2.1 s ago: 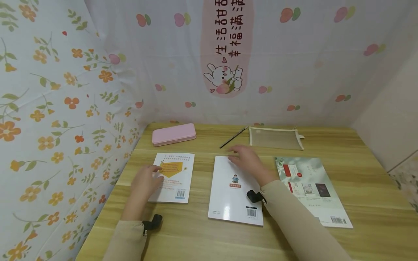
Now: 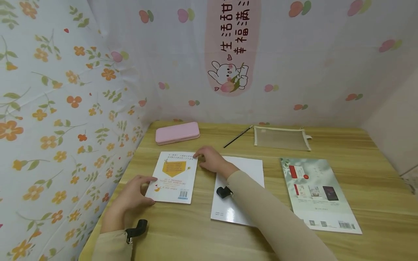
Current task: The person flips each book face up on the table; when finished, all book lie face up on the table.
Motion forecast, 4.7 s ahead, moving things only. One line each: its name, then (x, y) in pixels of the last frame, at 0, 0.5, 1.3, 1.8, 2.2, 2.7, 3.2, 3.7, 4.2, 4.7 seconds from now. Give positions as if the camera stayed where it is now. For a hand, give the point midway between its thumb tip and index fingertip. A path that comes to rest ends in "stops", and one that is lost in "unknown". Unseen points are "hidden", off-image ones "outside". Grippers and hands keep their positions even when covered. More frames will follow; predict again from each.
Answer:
small white book with orange bear cover: (174, 176) (175, 178) (173, 171) (171, 159) (168, 156) (171, 154) (174, 164) (178, 175) stops
left hand: (156, 192) (156, 193) (148, 188) (140, 175) (137, 171) (136, 168) (142, 173) (150, 186) (152, 191) (153, 193)
right hand: (198, 161) (200, 160) (203, 158) (204, 150) (205, 145) (206, 145) (205, 151) (204, 162) (203, 164) (203, 167)

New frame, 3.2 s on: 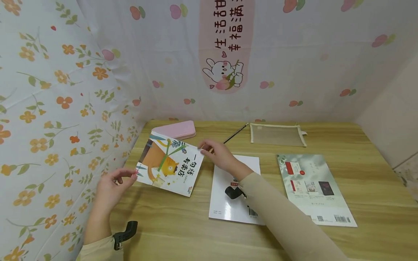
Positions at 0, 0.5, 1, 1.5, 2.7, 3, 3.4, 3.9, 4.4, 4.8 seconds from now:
small white book with orange bear cover: (170, 164) (174, 175) stops
left hand: (137, 174) (146, 186) (148, 191) (149, 193) (157, 163) (159, 166) (158, 167) (154, 171) (151, 176) (146, 180)
right hand: (201, 150) (200, 161) (199, 163) (200, 165) (199, 190) (197, 194) (198, 193) (201, 185) (205, 176) (205, 171)

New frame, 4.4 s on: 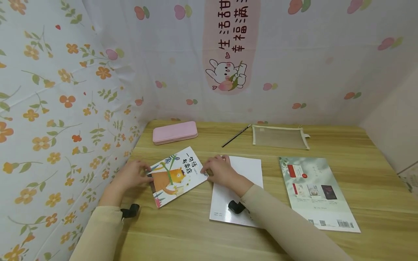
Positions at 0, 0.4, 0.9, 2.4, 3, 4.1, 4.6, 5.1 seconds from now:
left hand: (153, 177) (148, 180) (148, 187) (165, 174) (182, 180) (208, 193) (215, 199) (218, 201)
right hand: (206, 177) (206, 172) (205, 167) (215, 164) (237, 159) (258, 166) (263, 166) (263, 168)

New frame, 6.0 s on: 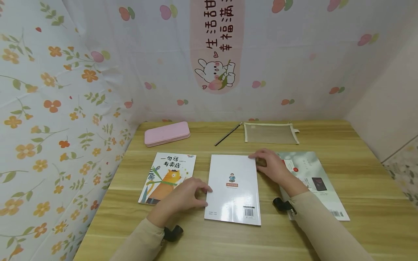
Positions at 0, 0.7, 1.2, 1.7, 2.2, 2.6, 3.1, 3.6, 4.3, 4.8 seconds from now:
book with floral cover and white back: (233, 188) (231, 187) (229, 184) (226, 174) (221, 165) (222, 157) (223, 156) (227, 168) (232, 177) (233, 182)
left hand: (212, 199) (209, 202) (208, 207) (198, 195) (188, 179) (185, 173) (186, 170) (193, 177) (200, 186) (202, 194)
right hand: (256, 163) (256, 163) (258, 160) (259, 157) (261, 153) (263, 149) (264, 148) (263, 153) (261, 166) (259, 169)

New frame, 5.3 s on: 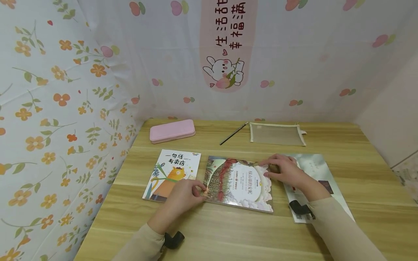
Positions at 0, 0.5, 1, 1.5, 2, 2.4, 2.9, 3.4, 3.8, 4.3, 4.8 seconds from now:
left hand: (208, 196) (208, 178) (212, 165) (213, 165) (211, 167) (208, 174) (208, 180) (207, 186) (206, 189) (208, 195) (212, 200)
right hand: (265, 171) (269, 178) (268, 190) (268, 197) (271, 197) (273, 193) (272, 187) (272, 179) (270, 172) (268, 167) (264, 161)

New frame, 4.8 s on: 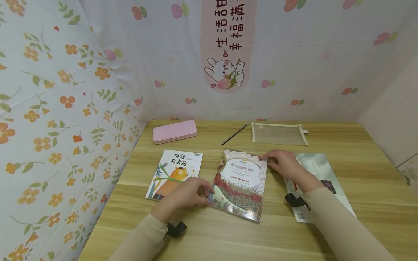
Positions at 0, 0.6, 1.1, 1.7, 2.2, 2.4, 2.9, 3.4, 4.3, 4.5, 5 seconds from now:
left hand: (214, 200) (219, 205) (223, 201) (246, 199) (264, 207) (273, 206) (288, 207) (294, 208) stops
right hand: (266, 161) (261, 156) (275, 161) (311, 159) (327, 162) (328, 163) (329, 164) (328, 165) (333, 163) (336, 163) (336, 160)

